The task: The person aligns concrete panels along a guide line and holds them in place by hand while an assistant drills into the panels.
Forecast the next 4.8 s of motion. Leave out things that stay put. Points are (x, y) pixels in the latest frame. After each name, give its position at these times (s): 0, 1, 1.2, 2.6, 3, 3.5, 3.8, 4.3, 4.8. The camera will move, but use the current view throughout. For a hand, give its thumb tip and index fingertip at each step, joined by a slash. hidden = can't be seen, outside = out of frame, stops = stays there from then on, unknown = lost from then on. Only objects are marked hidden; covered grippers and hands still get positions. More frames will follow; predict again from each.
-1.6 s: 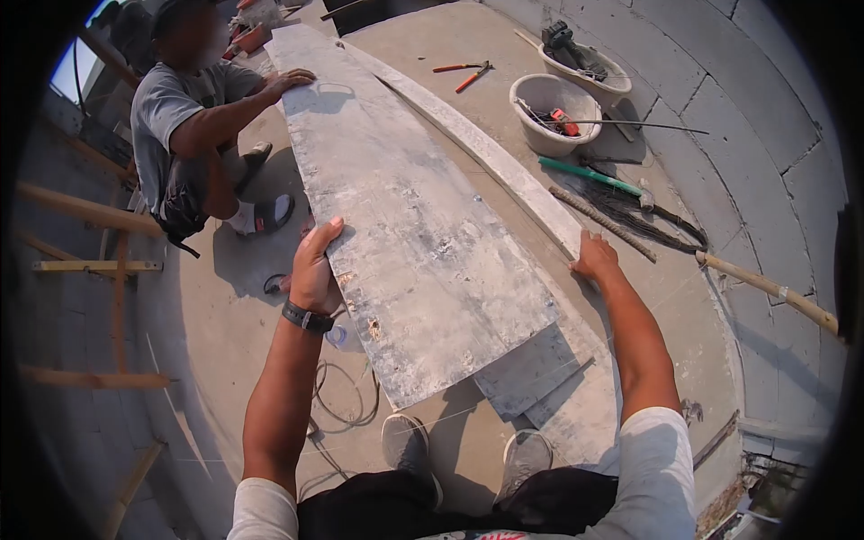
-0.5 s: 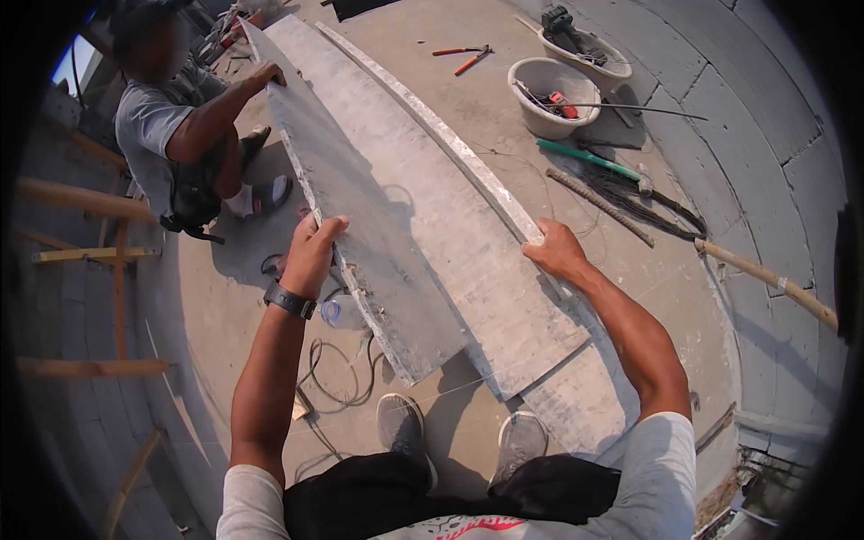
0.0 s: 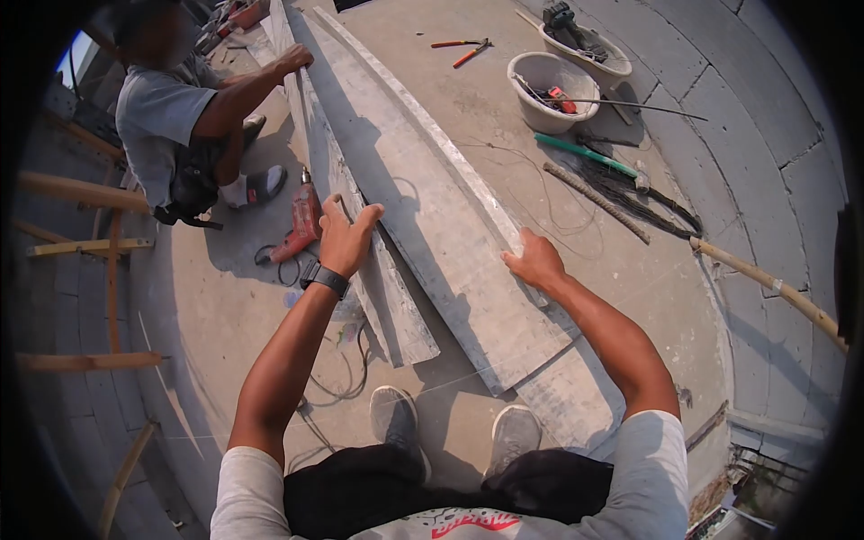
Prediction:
wide cement-stained panel: (340, 182) (383, 175) (386, 177) (379, 188) (379, 188) (384, 194) stops
left hand: (375, 214)/(341, 207) (375, 227)/(351, 225) (364, 202)/(348, 199) (350, 245)/(344, 234) (371, 258)/(369, 254) (384, 264)/(386, 261) (373, 262)/(383, 261) (374, 261)/(389, 258) (412, 241)/(399, 231)
right hand: (506, 256)/(520, 243) (509, 236)/(525, 240) (508, 232)/(522, 242) (500, 249)/(519, 239) (501, 250)/(520, 238) (501, 249)/(519, 238) (501, 249)/(520, 238) (502, 255)/(517, 240) (490, 246)/(510, 233)

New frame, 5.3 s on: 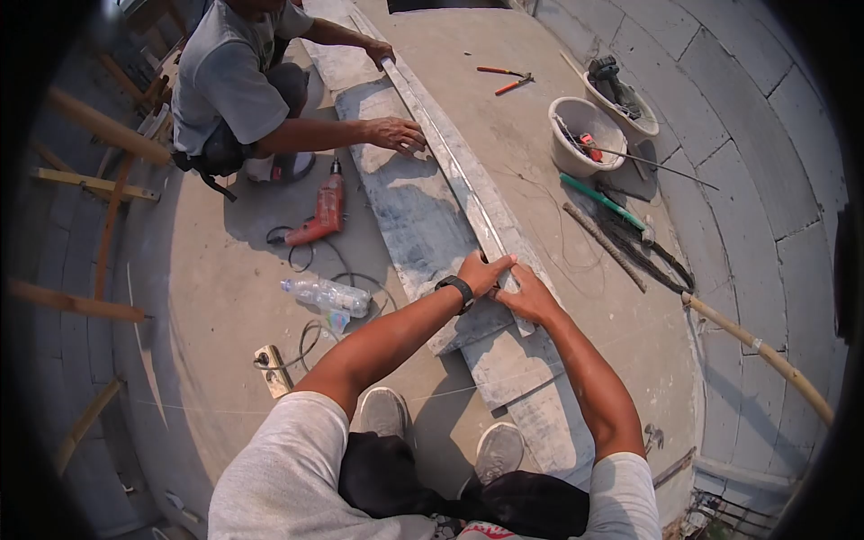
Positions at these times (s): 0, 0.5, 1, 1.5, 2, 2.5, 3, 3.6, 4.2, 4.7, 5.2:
long metal channel: (451, 165) (460, 179) (475, 177) (461, 167) (466, 177) (466, 179) (467, 181) (463, 175) (462, 174) (458, 163) (459, 158)
left hand: (512, 257)/(498, 262) (499, 261)/(505, 262) (494, 262)/(481, 240) (501, 281)/(484, 240) (501, 277)/(485, 237) (497, 268)/(479, 226) stops
right hand: (492, 294)/(503, 264) (507, 286)/(517, 273) (531, 282)/(539, 272) (509, 292)/(526, 271) (509, 288)/(520, 275) (504, 278)/(515, 272) stops

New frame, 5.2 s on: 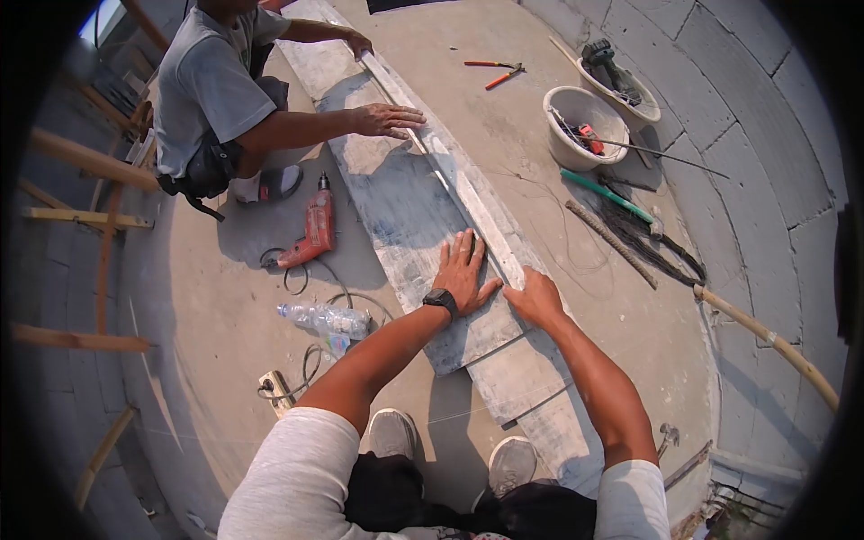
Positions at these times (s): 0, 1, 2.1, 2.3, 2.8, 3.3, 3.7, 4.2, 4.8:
right hand: (506, 290)/(520, 280) (495, 267)/(509, 260) stops

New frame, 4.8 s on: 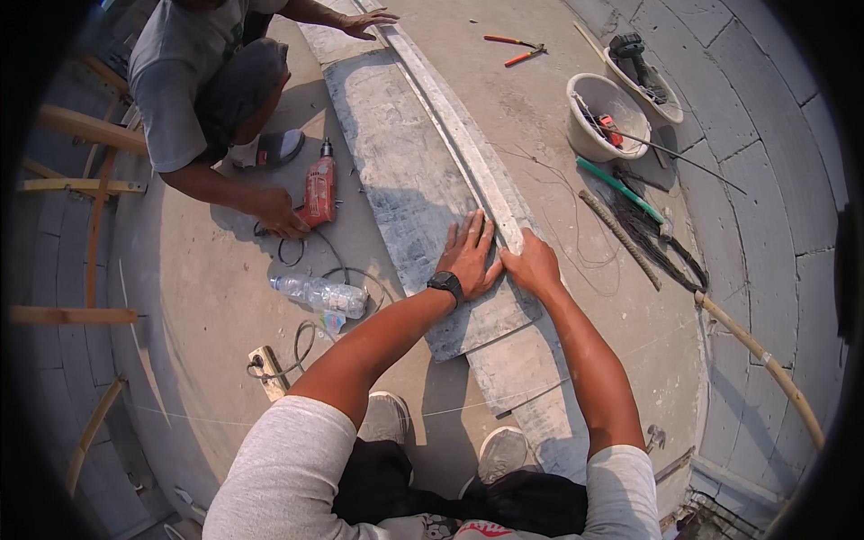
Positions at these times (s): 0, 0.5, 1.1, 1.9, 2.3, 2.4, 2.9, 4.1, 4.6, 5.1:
long metal channel: (458, 139) (458, 139) (450, 132) (430, 126) (432, 123) (431, 121) (462, 152) (465, 154) (463, 143) (449, 128)
left hand: (499, 262)/(488, 220) (497, 263)/(487, 220) (498, 227)/(478, 205) (484, 198)/(470, 196) (499, 200)/(465, 194) (499, 199)/(461, 189) (506, 190)/(465, 178) (499, 180)/(463, 176) (493, 168)/(462, 173) (485, 153)/(453, 159)
right hand: (503, 252)/(521, 240) (503, 253)/(520, 239) (510, 216)/(496, 230) (481, 287)/(504, 240) (505, 278)/(514, 236) (507, 274)/(519, 230) (508, 263)/(513, 244) (500, 268)/(524, 265) (503, 259)/(525, 262) (491, 238)/(515, 240)

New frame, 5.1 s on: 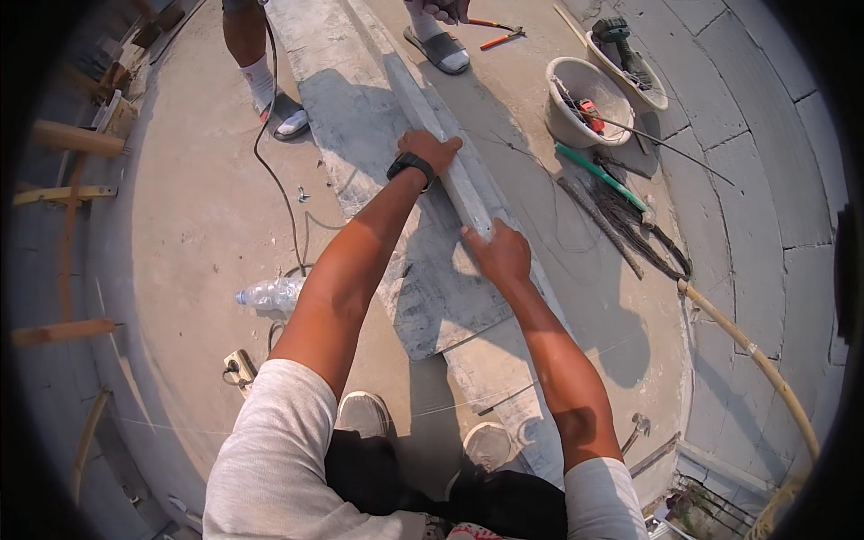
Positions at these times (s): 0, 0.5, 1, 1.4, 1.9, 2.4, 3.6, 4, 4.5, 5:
left hand: (458, 141)/(424, 147) (454, 133)/(423, 139) (450, 125)/(414, 127) (452, 122)/(405, 110) (454, 127)/(407, 115) (448, 133)/(410, 129) (441, 125)/(418, 147) (448, 132)/(407, 148) (450, 135)/(408, 145) (445, 149)/(405, 149)
right hand: (466, 232)/(491, 232) (463, 222)/(487, 222) (458, 213)/(482, 209) (457, 217)/(483, 207) (457, 220)/(484, 206) (456, 218)/(481, 209) (471, 218)/(473, 208) (457, 235)/(479, 204) (456, 234)/(474, 199) (465, 229)/(474, 202)

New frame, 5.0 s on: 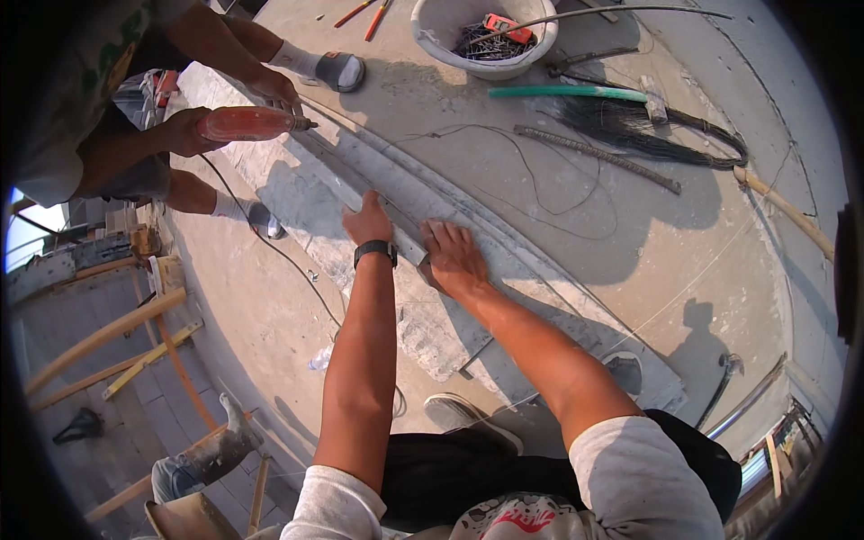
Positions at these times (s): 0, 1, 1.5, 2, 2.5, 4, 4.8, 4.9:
long metal channel: (337, 175) (330, 179) (335, 180) (346, 186) (357, 192) (362, 195) (364, 203) (364, 203)
left hand: (372, 190)/(350, 205) (370, 187)/(353, 199) (370, 190)/(358, 201) (347, 183)/(354, 200) (338, 194)/(355, 193) stops
right hand: (431, 254)/(425, 223) (462, 313)/(458, 298) (425, 272)/(427, 224) (436, 260)/(431, 231) (441, 253)/(434, 237) (450, 254)/(435, 235) stops

